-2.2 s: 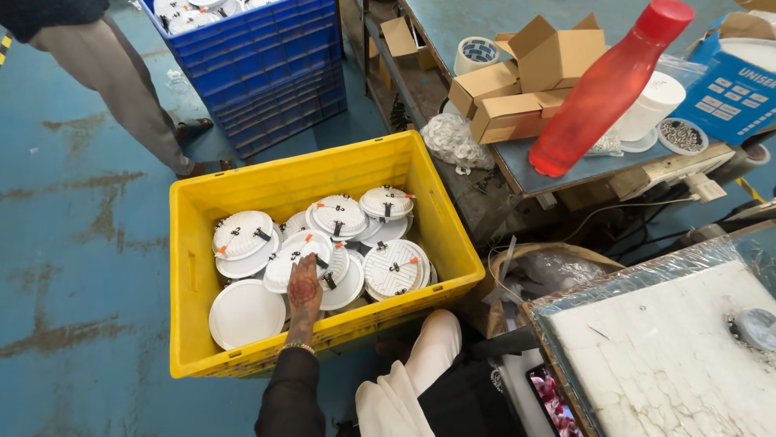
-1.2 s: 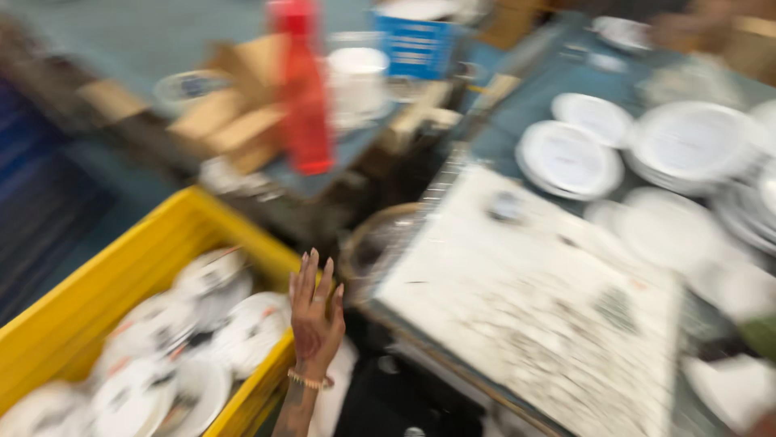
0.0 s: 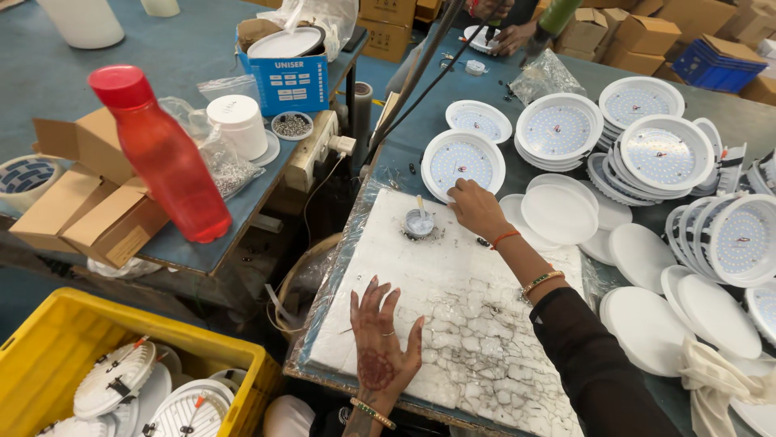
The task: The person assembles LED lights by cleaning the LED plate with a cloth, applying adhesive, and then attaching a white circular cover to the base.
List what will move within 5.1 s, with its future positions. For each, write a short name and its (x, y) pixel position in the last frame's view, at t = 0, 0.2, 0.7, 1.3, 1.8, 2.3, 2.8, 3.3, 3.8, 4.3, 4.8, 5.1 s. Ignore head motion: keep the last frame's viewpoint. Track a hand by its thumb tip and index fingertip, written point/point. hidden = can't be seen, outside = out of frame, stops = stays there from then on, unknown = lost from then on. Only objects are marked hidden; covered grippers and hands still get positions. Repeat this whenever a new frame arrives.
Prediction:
white round LED light base: (463, 164) (463, 167) (463, 168) (464, 166) (466, 165) (498, 176) (468, 293) (454, 329) stops
white circular cover: (559, 214) (559, 214) (559, 214) (559, 214) (559, 214) (559, 214) (559, 214) (559, 214) (559, 214) (559, 214) (542, 212) (607, 253)
left hand: (420, 320)/(397, 291) (426, 320)/(400, 305) (426, 320)/(398, 310) (419, 323)/(414, 331) (419, 321)/(413, 334) (375, 310)/(387, 335) (372, 319)/(383, 336) (378, 325)/(384, 347) (363, 330)/(364, 362) (390, 327)/(383, 322) (401, 320)/(378, 291) (400, 316)/(373, 286)
right hand: (447, 204)/(447, 193) (452, 202)/(452, 194) (455, 203)/(451, 192) (450, 203)/(448, 192) (461, 194)/(455, 187) (513, 209)/(509, 201) (492, 346)/(484, 332) (540, 369)/(538, 357) (604, 352)/(609, 346) (563, 269)/(562, 252) (561, 237)/(552, 225) (623, 271)/(630, 261)

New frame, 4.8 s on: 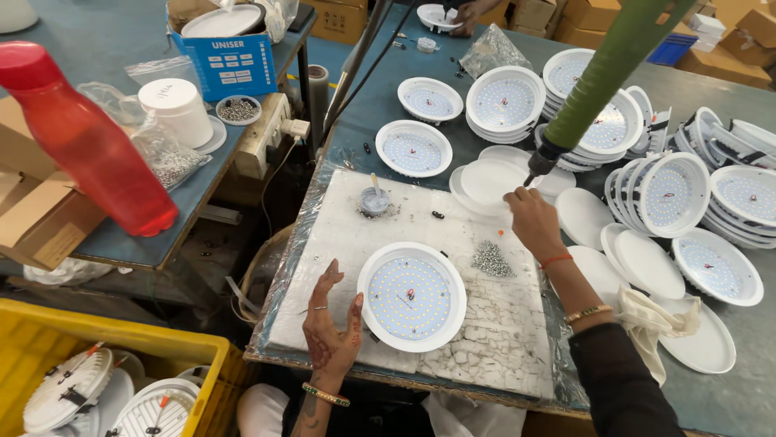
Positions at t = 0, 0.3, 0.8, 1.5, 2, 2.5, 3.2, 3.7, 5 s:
white circular cover: (492, 182) (548, 214) (550, 272) (522, 287) (466, 303) (452, 311) (459, 311) stops
left hand: (363, 297)/(338, 271) (360, 293)/(333, 267) (400, 292)/(382, 267) (373, 265)/(355, 238) (406, 306)/(372, 261) (392, 320)/(370, 268) (411, 341)/(346, 265) (398, 326)/(350, 315) (406, 345)/(344, 265)
right hand: (513, 205)/(504, 195) (565, 231)/(571, 221) (570, 306)/(578, 290) (556, 320)/(554, 312) (514, 314)/(511, 291) (499, 316)/(495, 291) (507, 316)/(503, 292) stops

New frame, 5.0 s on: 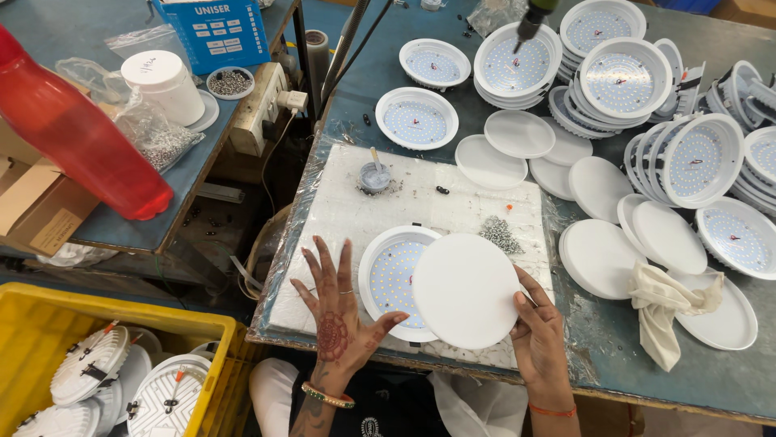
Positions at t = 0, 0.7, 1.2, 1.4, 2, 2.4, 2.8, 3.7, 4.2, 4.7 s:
white circular cover: (466, 291) (466, 292) (466, 292) (467, 292) (466, 294) (466, 295) (464, 294) (465, 295) (463, 293) (427, 292)
left hand: (410, 324)/(344, 244) (410, 315)/(352, 265) (411, 322)/(363, 282) (421, 335)/(348, 249) (414, 334)/(371, 275) (416, 336)/(379, 295) (402, 335)/(361, 300) (421, 372)/(389, 261) (449, 364)/(385, 255) (403, 306)/(386, 259)
right hand: (515, 295)/(512, 271) (515, 295)/(511, 273) (514, 296)/(511, 274) (514, 297)/(511, 273) (515, 298)/(512, 275) (514, 298)/(511, 275) (514, 298)/(510, 275) (517, 299)/(511, 277) (513, 292)/(501, 270) (493, 291)/(453, 275)

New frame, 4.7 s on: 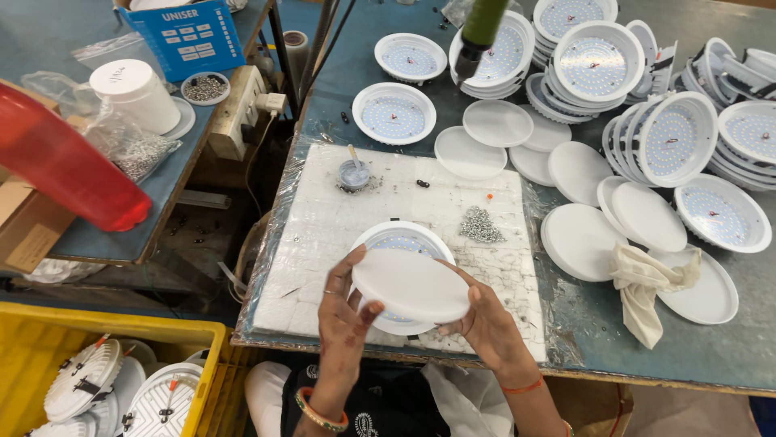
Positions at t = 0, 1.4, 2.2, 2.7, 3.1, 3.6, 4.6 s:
white round LED light base: (401, 252) (401, 252) (401, 252) (395, 262) (391, 253) (388, 255) (425, 277)
left hand: (384, 301)/(367, 256) (400, 315)/(369, 258) (388, 328)/(367, 258) (397, 330)/(377, 276) (400, 331)/(380, 283) (394, 317)/(379, 285) (426, 298)/(395, 260)
right hand: (474, 280)/(437, 268) (460, 301)/(465, 254) (445, 308)/(447, 255) (447, 312)/(445, 257) (448, 315)/(442, 263) (443, 307)/(439, 275) (443, 304)/(467, 279)

